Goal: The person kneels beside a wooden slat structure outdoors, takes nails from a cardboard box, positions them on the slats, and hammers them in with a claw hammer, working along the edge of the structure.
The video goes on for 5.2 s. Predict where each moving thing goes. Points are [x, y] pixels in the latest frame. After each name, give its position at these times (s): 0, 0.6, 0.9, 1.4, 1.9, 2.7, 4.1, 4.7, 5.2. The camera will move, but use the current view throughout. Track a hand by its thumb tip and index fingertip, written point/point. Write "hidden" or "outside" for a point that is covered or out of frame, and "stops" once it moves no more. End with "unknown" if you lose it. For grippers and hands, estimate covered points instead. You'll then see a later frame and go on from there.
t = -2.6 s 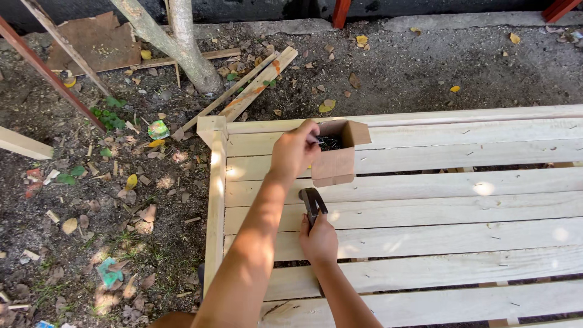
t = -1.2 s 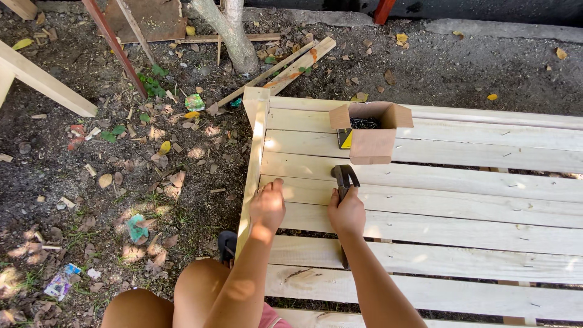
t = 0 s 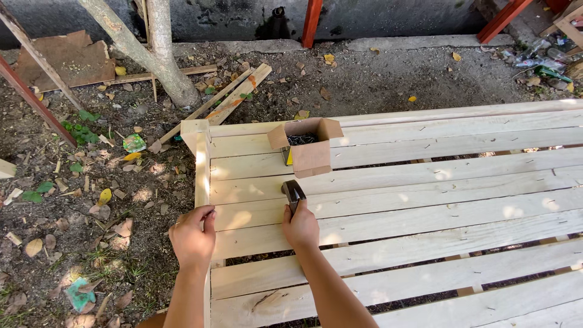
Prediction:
claw hammer: [297, 210] [301, 209] [300, 210] [298, 213] [298, 213] [251, 226] [260, 232] [250, 233] [243, 222]
left hand: [214, 211]/[213, 208] [209, 216]/[207, 214] [216, 212]/[217, 209] [213, 218]/[218, 218] [213, 218]/[216, 218] [217, 215]/[219, 214] [193, 208]/[192, 210] stops
right hand: [288, 207]/[298, 204] [289, 201]/[302, 202] [288, 203]/[300, 203] [286, 206]/[299, 205] [286, 207]/[298, 206] [236, 218]/[247, 218] [246, 219]/[253, 226] [241, 217]/[244, 225] [227, 216]/[241, 213]

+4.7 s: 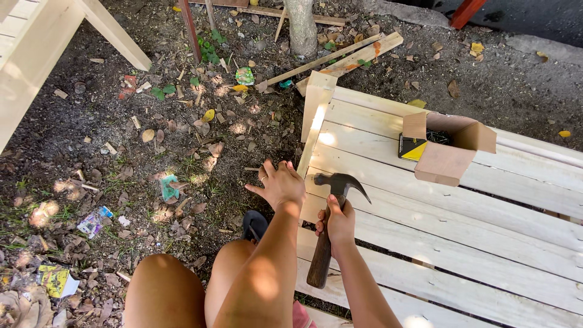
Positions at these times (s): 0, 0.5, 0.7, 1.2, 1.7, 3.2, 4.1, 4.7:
claw hammer: [332, 215] [332, 203] [336, 201] [341, 199] [347, 212] [332, 191] [345, 213] [363, 193]
right hand: [329, 195]/[328, 204] [321, 190]/[332, 192] [323, 190]/[336, 190] [329, 187]/[342, 187] [338, 192]/[342, 201] [323, 187]/[337, 187] [334, 193]/[338, 206] [318, 185]/[328, 171]

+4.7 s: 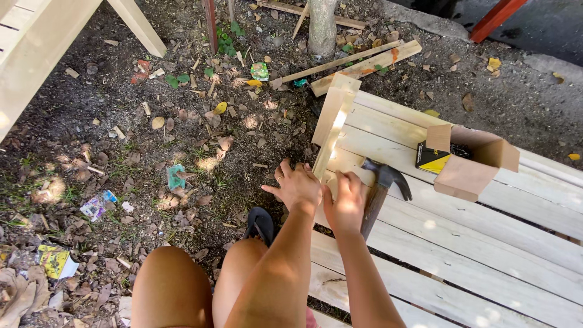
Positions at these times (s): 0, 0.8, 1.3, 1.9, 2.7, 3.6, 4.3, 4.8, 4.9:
claw hammer: [376, 200] [376, 200] [372, 201] [350, 209] [427, 237] [416, 241] [417, 238] [424, 220] [424, 218]
left hand: [305, 167]/[302, 168] [304, 170]/[301, 170] [305, 168]/[302, 169] [304, 165]/[302, 168] [397, 174]/[417, 156] [443, 149]/[438, 150] [459, 148]/[465, 147] [320, 161]/[324, 157] [316, 178]/[318, 167]
right hand: [330, 189]/[341, 176] [327, 178]/[330, 177] [361, 205]/[383, 204] [339, 205]/[353, 202] [417, 226]/[426, 234] [406, 232]/[418, 238] [407, 228]/[419, 235] [413, 213]/[425, 220] [414, 211]/[426, 218]

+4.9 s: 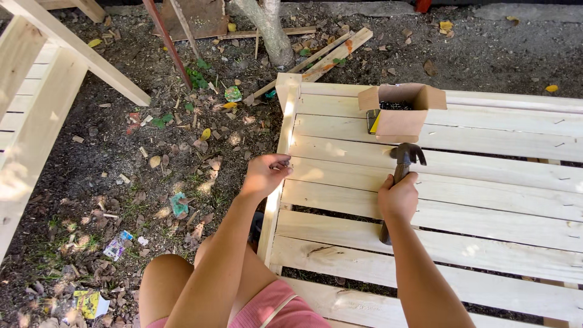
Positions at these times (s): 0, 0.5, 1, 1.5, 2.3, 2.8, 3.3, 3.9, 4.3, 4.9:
claw hammer: [399, 180] [401, 181] [401, 182] [401, 183] [405, 184] [366, 200] [324, 210] [330, 210] [324, 222] [322, 219]
small metal nail: [288, 164] [292, 177] [290, 184] hidden hidden hidden [298, 184] hidden hidden hidden
left hand: [290, 170]/[289, 159] [292, 178]/[293, 178] [289, 189]/[290, 188] [289, 192]/[289, 194] [285, 200]/[287, 200] [293, 193]/[294, 194] [291, 189]/[294, 186] [294, 192]/[297, 177] [275, 182]/[270, 166] [275, 181]/[271, 169]
right hand: [390, 177]/[403, 181] [391, 177]/[407, 181] [391, 178]/[406, 183] [391, 179]/[405, 183] [394, 179]/[409, 183] [353, 194]/[366, 195] [311, 207]/[324, 204] [316, 206]/[329, 205] [316, 209]/[320, 217] [312, 208]/[317, 215]

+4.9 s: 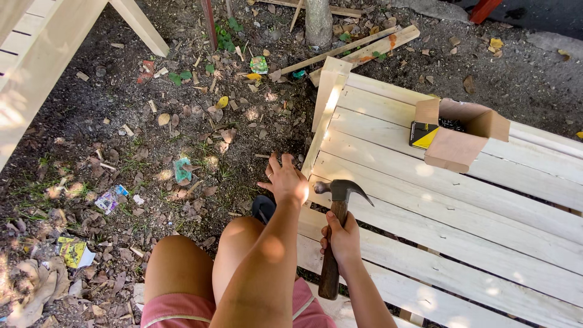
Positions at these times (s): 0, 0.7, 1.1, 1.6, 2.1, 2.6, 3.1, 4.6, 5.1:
claw hammer: [336, 224] [339, 217] [354, 195] [356, 194] [356, 194] [357, 194] [348, 215] [395, 221] [392, 236]
left hand: [293, 173]/[291, 159] [294, 173]/[294, 165] [295, 173]/[291, 161] [296, 174]/[293, 165] [295, 172]/[293, 166] [297, 174]/[295, 166] [298, 173]/[293, 161] [295, 171]/[291, 156] [394, 170]/[412, 154]
right hand: [329, 211]/[332, 219] [328, 215]/[342, 212] [345, 198]/[360, 184] [313, 188]/[314, 185] [314, 187]/[315, 186] [342, 195]/[362, 182] [337, 211]/[346, 219] [384, 213]/[401, 219] [378, 220]/[397, 225]

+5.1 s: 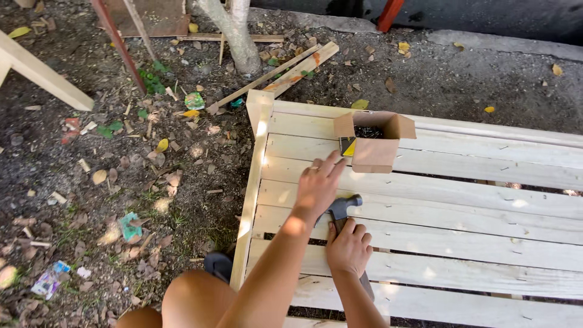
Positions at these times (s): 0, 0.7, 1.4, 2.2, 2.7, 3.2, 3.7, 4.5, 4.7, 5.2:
claw hammer: [347, 237] [357, 258] [375, 227] [357, 208] [345, 245] [346, 252] [345, 252] [347, 254] [348, 255] [353, 244]
open cardboard box of nails: [373, 139] [351, 174] [313, 244] [322, 224] [324, 247] [327, 241] [334, 259] [344, 225] stops
small metal nail: hidden hidden hidden hidden hidden hidden hidden hidden [316, 180] [280, 270]
left hand: [332, 177]/[344, 159] [332, 202]/[334, 198] [308, 262]/[309, 259] [321, 241]/[318, 235] [306, 209]/[306, 208] [308, 213]/[310, 212] [314, 218]/[315, 217] [312, 189]/[315, 188] [312, 185]/[312, 184] [288, 269]/[287, 279]
right hand: [331, 225]/[350, 225] [341, 246]/[359, 247] [358, 237]/[375, 213] [349, 215]/[365, 199] [335, 245]/[360, 237] [337, 254]/[361, 243] [337, 255]/[361, 242] [338, 251]/[364, 245] [339, 251]/[365, 245] [345, 245]/[368, 231]

